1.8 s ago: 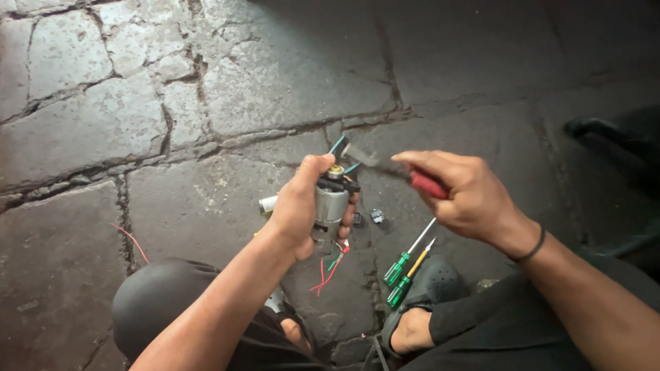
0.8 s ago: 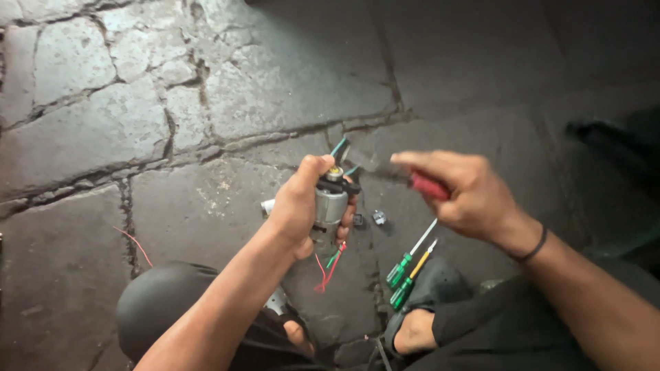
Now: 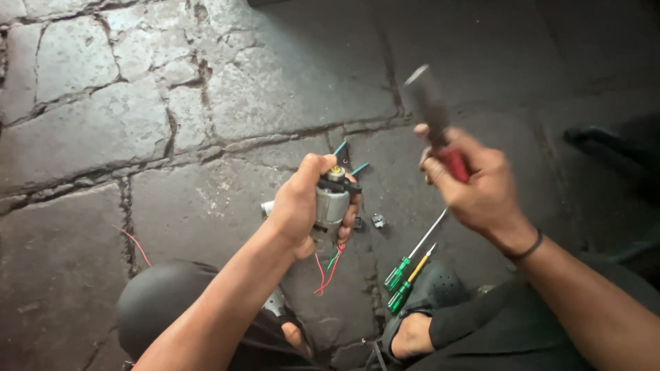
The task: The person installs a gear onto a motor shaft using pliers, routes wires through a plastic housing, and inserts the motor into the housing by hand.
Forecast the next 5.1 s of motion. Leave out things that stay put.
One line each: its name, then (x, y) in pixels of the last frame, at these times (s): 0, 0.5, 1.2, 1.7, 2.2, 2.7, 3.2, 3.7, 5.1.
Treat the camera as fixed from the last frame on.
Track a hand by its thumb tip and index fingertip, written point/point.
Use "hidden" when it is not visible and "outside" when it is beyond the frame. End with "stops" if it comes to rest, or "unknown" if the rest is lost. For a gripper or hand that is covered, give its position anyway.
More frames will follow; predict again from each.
large silver motor with red and green wires: (331, 203) (329, 204) (328, 206) (332, 187) (334, 179) (325, 176) (327, 177) (324, 173) (325, 199)
red-handled pliers: (443, 149) (418, 173) (430, 159) (436, 155) (424, 163) (399, 186) (415, 172) (423, 165) (419, 185)
left hand: (327, 158)/(348, 189) (326, 157)/(348, 193) (324, 162)/(346, 191) (344, 176)/(352, 176) (353, 181)/(353, 175) (354, 181)/(314, 159) (351, 180)/(313, 157) (350, 180)/(335, 152) (321, 173)/(343, 177)
right hand: (425, 162)/(420, 130) (419, 176)/(397, 148) (418, 168)/(410, 135) (426, 177)/(417, 147) (422, 183)/(417, 154) (402, 198)/(389, 168) (417, 182)/(405, 151) (422, 180)/(416, 149) (425, 184)/(405, 155)

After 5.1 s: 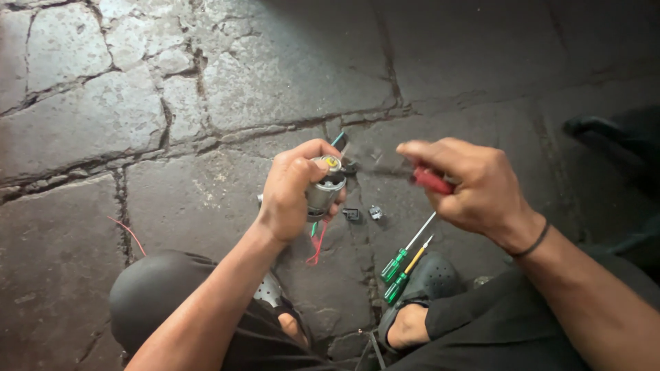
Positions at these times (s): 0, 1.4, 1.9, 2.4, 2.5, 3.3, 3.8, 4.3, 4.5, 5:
large silver motor with red and green wires: (323, 192) (318, 180) (312, 177) (308, 167) (312, 170) (306, 174) (330, 172) (355, 196) (356, 196) (353, 182)
red-handled pliers: (419, 176) (409, 165) (409, 169) (405, 200) (407, 217) (376, 259) stops
left hand: (318, 164)/(341, 170) (302, 151)/(345, 159) (297, 147)/(328, 160) (276, 125)/(329, 145) (281, 127)/(330, 146) (289, 131)/(322, 166) (294, 132)/(348, 162) (364, 169)/(379, 180) (373, 184)/(396, 184) (377, 173)/(391, 170)
right hand: (424, 177)/(404, 148) (413, 171)/(401, 166) (412, 173)/(401, 168) (409, 207)/(416, 192) (414, 225)/(425, 207) (369, 206)/(388, 184) (336, 211)/(332, 203) (337, 231)/(344, 212) (340, 235)/(342, 188) (341, 214)/(344, 199)

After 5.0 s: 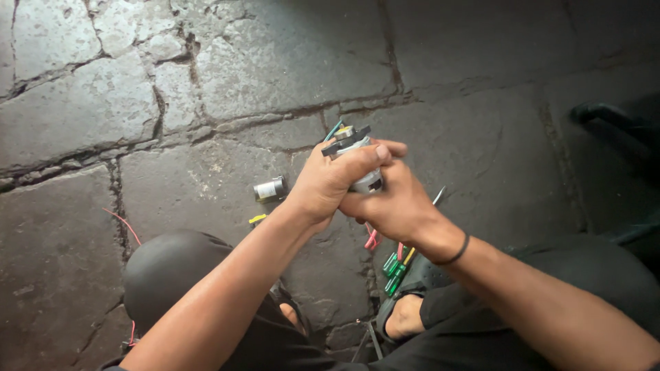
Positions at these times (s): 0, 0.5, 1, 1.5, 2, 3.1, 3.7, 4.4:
left hand: (382, 154)/(395, 153) (373, 154)/(391, 153) (387, 169)/(380, 148) (357, 153)/(375, 164) (371, 147)/(392, 171) (370, 152)/(393, 169) (359, 138)/(379, 167) (373, 150)/(380, 160)
right hand: (345, 197)/(348, 183) (341, 199)/(337, 168) (339, 199)/(336, 166) (331, 210)/(327, 205) (338, 208)/(336, 218) (342, 202)/(340, 212) (333, 217)/(332, 216) (339, 207)/(337, 201)

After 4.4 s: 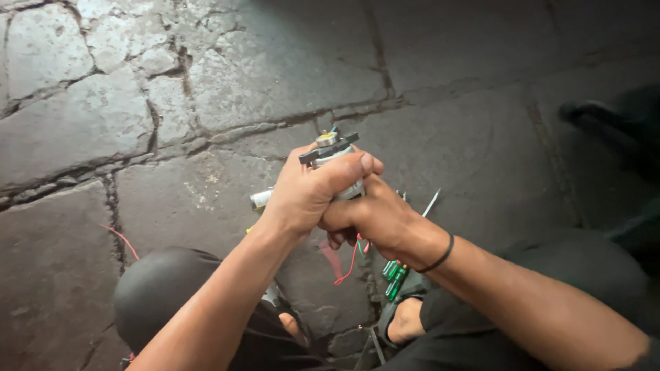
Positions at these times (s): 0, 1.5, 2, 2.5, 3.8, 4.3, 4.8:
left hand: (361, 161)/(369, 169) (351, 171)/(354, 145) (354, 186)/(351, 150) (366, 194)/(360, 159) (360, 185)/(358, 164) (364, 194)/(361, 167) (365, 195)/(364, 171)
right hand: (330, 218)/(328, 212) (329, 211)/(335, 189) (380, 160)/(375, 134) (375, 156)/(374, 149) (367, 170)/(358, 144) (370, 176)/(364, 153) (372, 176)/(364, 154)

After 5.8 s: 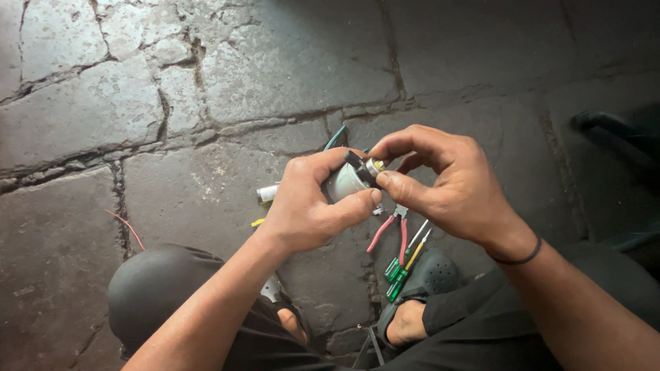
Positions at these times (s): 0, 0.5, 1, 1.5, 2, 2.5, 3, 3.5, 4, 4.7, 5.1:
large silver motor with red and green wires: (350, 179) (351, 180) (336, 157) (384, 170) (415, 130) (394, 152) (402, 135) (460, 94) (471, 110) (453, 129) (422, 155)
left hand: (376, 196)/(373, 174) (376, 198)/(373, 176) (352, 156)/(346, 131) (368, 178)/(364, 133) (341, 179)/(335, 170) (372, 208)/(373, 191) (382, 222)/(391, 208) (369, 214)/(380, 213) (350, 204)/(360, 207) (360, 215)/(346, 193) (380, 210)/(375, 195)
right hand: (383, 180)/(376, 153) (384, 181)/(374, 154) (386, 159)/(375, 129) (364, 197)/(361, 177) (421, 127)/(386, 153) (386, 169)/(374, 161) (404, 149)/(387, 143) (446, 112)/(440, 104) (428, 135)/(460, 107) (419, 158)/(439, 133) (396, 184)/(406, 158)

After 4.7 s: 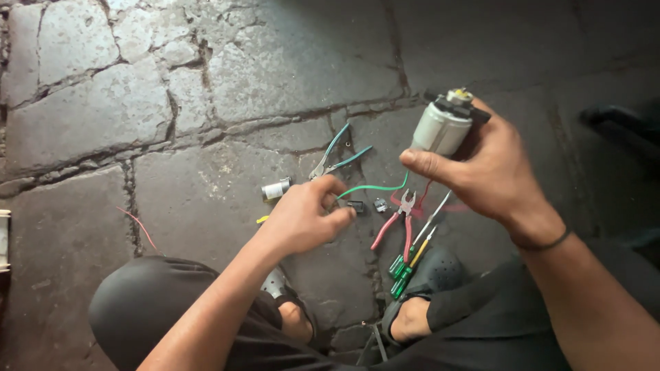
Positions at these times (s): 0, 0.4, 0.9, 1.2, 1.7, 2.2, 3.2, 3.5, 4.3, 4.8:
large silver motor with red and green wires: (443, 128) (410, 155) (376, 187) (349, 197) (327, 163) (289, 159) (314, 165) (300, 156) (353, 203) (375, 174)
left hand: (352, 214)/(340, 192) (368, 211)/(366, 195) (370, 215)/(369, 185) (369, 203)/(364, 203) (322, 154)/(336, 169) (323, 150)/(314, 162) (344, 192)/(317, 142) (334, 183)/(303, 138) (356, 257)/(361, 161) (353, 205)/(367, 160)
right hand: (407, 158)/(428, 132) (383, 185)/(396, 158) (366, 192)/(366, 174) (372, 176)/(350, 175) (369, 178)/(368, 164) (330, 249)/(325, 244) (378, 176)/(365, 186) (402, 144)/(371, 165) (363, 212)/(353, 185) (367, 191)/(397, 150)

